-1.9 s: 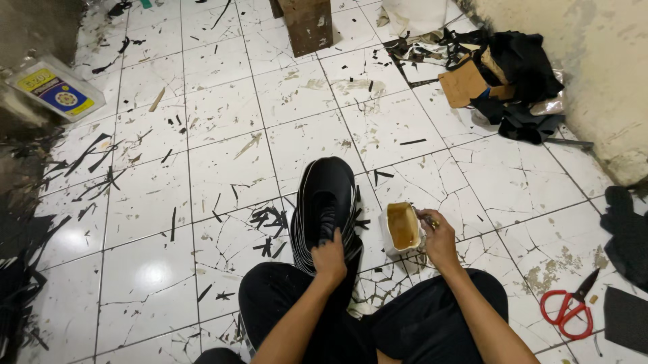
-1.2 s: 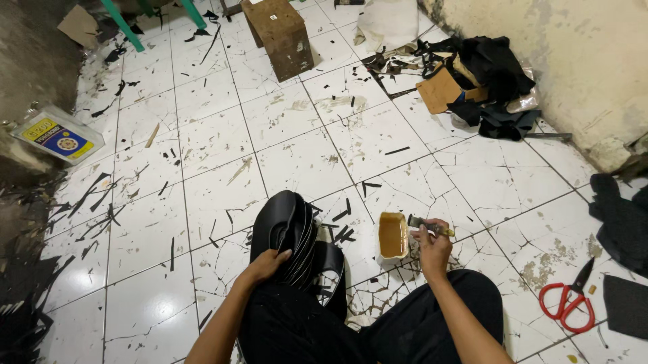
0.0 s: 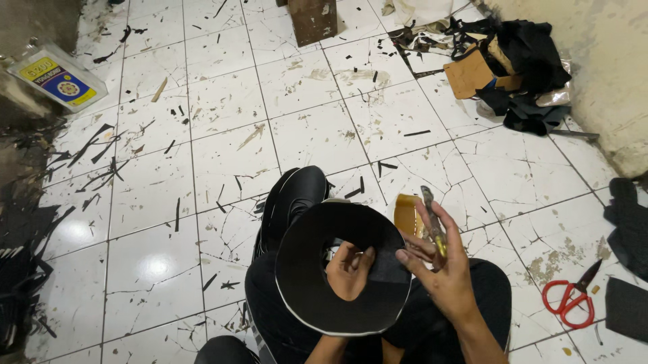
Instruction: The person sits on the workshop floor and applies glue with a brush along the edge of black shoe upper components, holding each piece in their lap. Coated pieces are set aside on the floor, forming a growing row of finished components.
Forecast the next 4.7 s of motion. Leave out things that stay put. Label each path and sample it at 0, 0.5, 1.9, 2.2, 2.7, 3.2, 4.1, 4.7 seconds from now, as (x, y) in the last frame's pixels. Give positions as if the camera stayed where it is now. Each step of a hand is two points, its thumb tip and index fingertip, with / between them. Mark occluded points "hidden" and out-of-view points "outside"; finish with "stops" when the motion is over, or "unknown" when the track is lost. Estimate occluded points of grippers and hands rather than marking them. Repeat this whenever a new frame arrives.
black shoe upper: (342, 271) (364, 305) (320, 282) (306, 280) (309, 279) (315, 280) (315, 279) (309, 277)
glue brush with yellow-tipped handle: (433, 220) (429, 225) (437, 219) (420, 226) (434, 215) (427, 219) (416, 210) (405, 220)
left hand: (372, 248)/(370, 253) (360, 251)/(359, 256) (363, 267)/(355, 246) (352, 278)/(348, 251) (361, 274)/(353, 247) (366, 272)/(358, 247) (364, 270)/(355, 245) (355, 272)/(346, 249)
right hand: (402, 252)/(433, 201) (404, 253)/(430, 209) (425, 217)/(424, 211) (407, 227)/(411, 221) (421, 210)/(420, 213) (416, 220)/(418, 215) (398, 209)/(402, 209) (395, 221)/(397, 214)

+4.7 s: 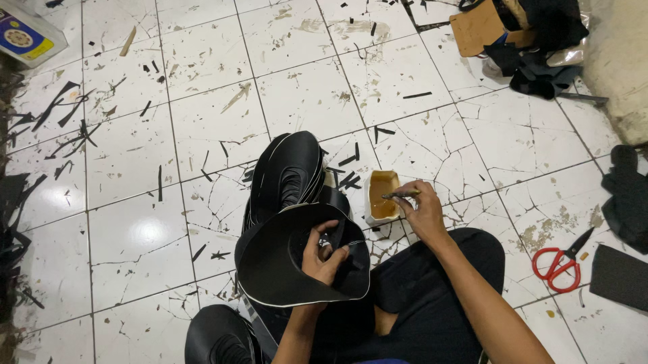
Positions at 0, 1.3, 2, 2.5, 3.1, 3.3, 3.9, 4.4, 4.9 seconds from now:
black shoe upper: (298, 256) (305, 244) (332, 255) (335, 264) (320, 255) (327, 240) (322, 247) (323, 244) (337, 267)
glue brush with yellow-tipped handle: (401, 194) (416, 240) (377, 259) (378, 253) (376, 249) (374, 247) (375, 249) (408, 207) (385, 213)
left hand: (346, 250)/(337, 225) (343, 251)/(342, 221) (346, 253)/(337, 214) (347, 250)/(335, 207) (348, 253)/(334, 206) (344, 252)/(327, 203) (348, 252)/(326, 203) (341, 228)/(319, 207) (346, 232)/(322, 211)
right hand: (390, 195)/(393, 187) (401, 243)/(396, 227) (371, 260)/(360, 242) (374, 263)/(359, 250) (369, 253)/(355, 238) (373, 248)/(356, 233) (379, 263)/(369, 254) (395, 211)/(392, 196) (366, 241)/(380, 198)

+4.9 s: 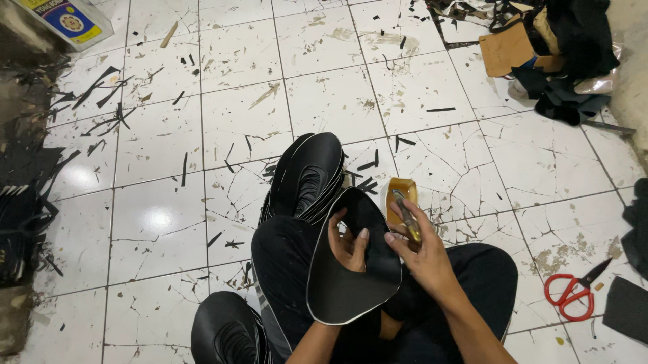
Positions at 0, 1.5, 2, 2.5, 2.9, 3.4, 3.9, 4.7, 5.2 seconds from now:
black shoe upper: (353, 263) (323, 261) (309, 261) (301, 253) (307, 247) (303, 253) (312, 264) (383, 280) (383, 296)
glue brush with yellow-tipped handle: (406, 215) (415, 218) (410, 210) (419, 219) (421, 230) (388, 246) (389, 232) (403, 206) (397, 207)
left hand: (365, 231)/(343, 209) (364, 242)/(357, 224) (345, 246)/(338, 219) (341, 243)/(335, 216) (349, 241)/(347, 213) (341, 231)/(347, 210) (345, 229)/(339, 208) (369, 233)/(356, 215) (377, 240)/(368, 228)
right hand: (385, 240)/(402, 200) (395, 246)/(413, 201) (405, 212)/(407, 206) (416, 223)/(416, 216) (403, 236)/(404, 223) (377, 258)/(375, 245) (374, 242)/(375, 232) (382, 244)/(403, 191) (381, 242)/(392, 192)

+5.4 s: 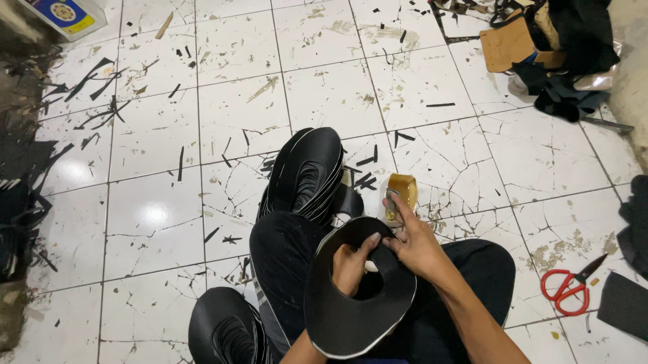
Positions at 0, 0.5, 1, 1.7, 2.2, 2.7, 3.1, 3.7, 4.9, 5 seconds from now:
black shoe upper: (360, 288) (371, 243) (342, 233) (300, 226) (315, 210) (329, 199) (332, 212) (361, 264) (377, 272) (379, 271)
glue brush with yellow-tipped handle: (393, 208) (402, 213) (405, 188) (405, 205) (420, 212) (429, 218) (418, 226) (421, 239) (407, 222) (403, 225)
left hand: (377, 237)/(372, 250) (380, 237)/(375, 233) (389, 245)/(385, 243) (351, 223)/(354, 239) (349, 220)/(359, 229) (361, 225)/(358, 243) (352, 226)/(361, 231) (350, 220)/(354, 217) (352, 218)/(359, 217) (350, 223)/(356, 216)
right hand: (383, 241)/(392, 189) (385, 255)/(400, 202) (395, 210)/(405, 179) (399, 210)/(397, 203) (417, 216)/(417, 210) (406, 223)/(407, 211) (400, 231)/(402, 218) (397, 237)/(398, 223) (394, 227)/(394, 215) (391, 223)/(390, 212)

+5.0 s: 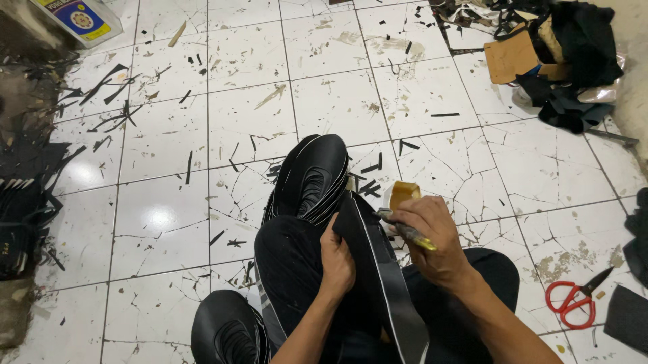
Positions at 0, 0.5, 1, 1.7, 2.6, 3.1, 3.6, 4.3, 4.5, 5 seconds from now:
black shoe upper: (382, 275) (377, 275) (338, 277) (364, 281) (354, 276) (332, 306) (354, 262) (346, 249) (335, 244) (349, 279)
glue brush with yellow-tipped handle: (406, 230) (441, 202) (424, 203) (438, 235) (431, 260) (412, 210) (430, 214) (427, 220) (433, 236) (441, 214)
left hand: (353, 228)/(359, 221) (347, 225)/(342, 208) (331, 222)/(332, 212) (360, 231)/(353, 215) (325, 231)/(333, 216) (370, 336)/(379, 320) (367, 245)/(367, 230) (359, 226)/(356, 211) (347, 222)/(345, 209) (363, 237)/(355, 224)
right hand: (394, 227)/(394, 217) (429, 210)/(428, 205) (416, 215)/(421, 211) (415, 237)/(415, 225) (420, 274)/(415, 272) (406, 216)/(406, 205) (422, 220)/(429, 220) (413, 230)/(409, 225) (421, 248)/(416, 244) (413, 242)/(424, 199)

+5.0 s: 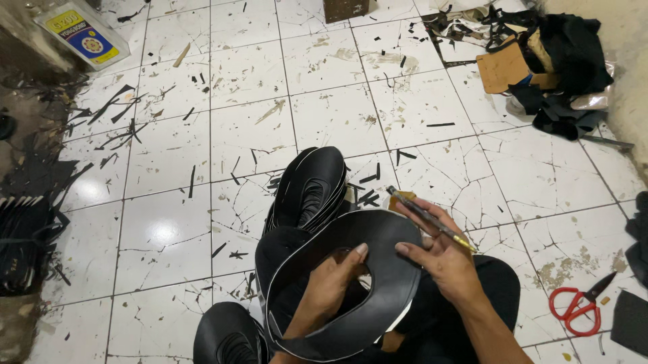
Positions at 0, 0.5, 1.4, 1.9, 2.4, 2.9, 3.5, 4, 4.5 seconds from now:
black shoe upper: (344, 285) (337, 282) (326, 268) (337, 274) (313, 254) (322, 253) (334, 248) (343, 244) (338, 233)
glue brush with yellow-tipped handle: (431, 219) (425, 225) (432, 225) (427, 228) (421, 211) (415, 221) (422, 226) (428, 232) (420, 265)
left hand: (358, 244)/(350, 232) (359, 257)/(359, 264) (345, 239)/(338, 259) (351, 243)/(341, 267) (343, 241)/(339, 240) (354, 240)/(351, 245) (362, 238)/(353, 251) (358, 225)/(353, 239) (343, 212)/(341, 228)
right hand: (405, 247)/(414, 205) (411, 231)/(399, 215) (412, 237)/(405, 228) (407, 231)/(406, 218) (410, 214)/(413, 210) (410, 231)/(417, 229) (406, 231)/(400, 227) (409, 239)/(403, 232) (406, 274)/(400, 269)

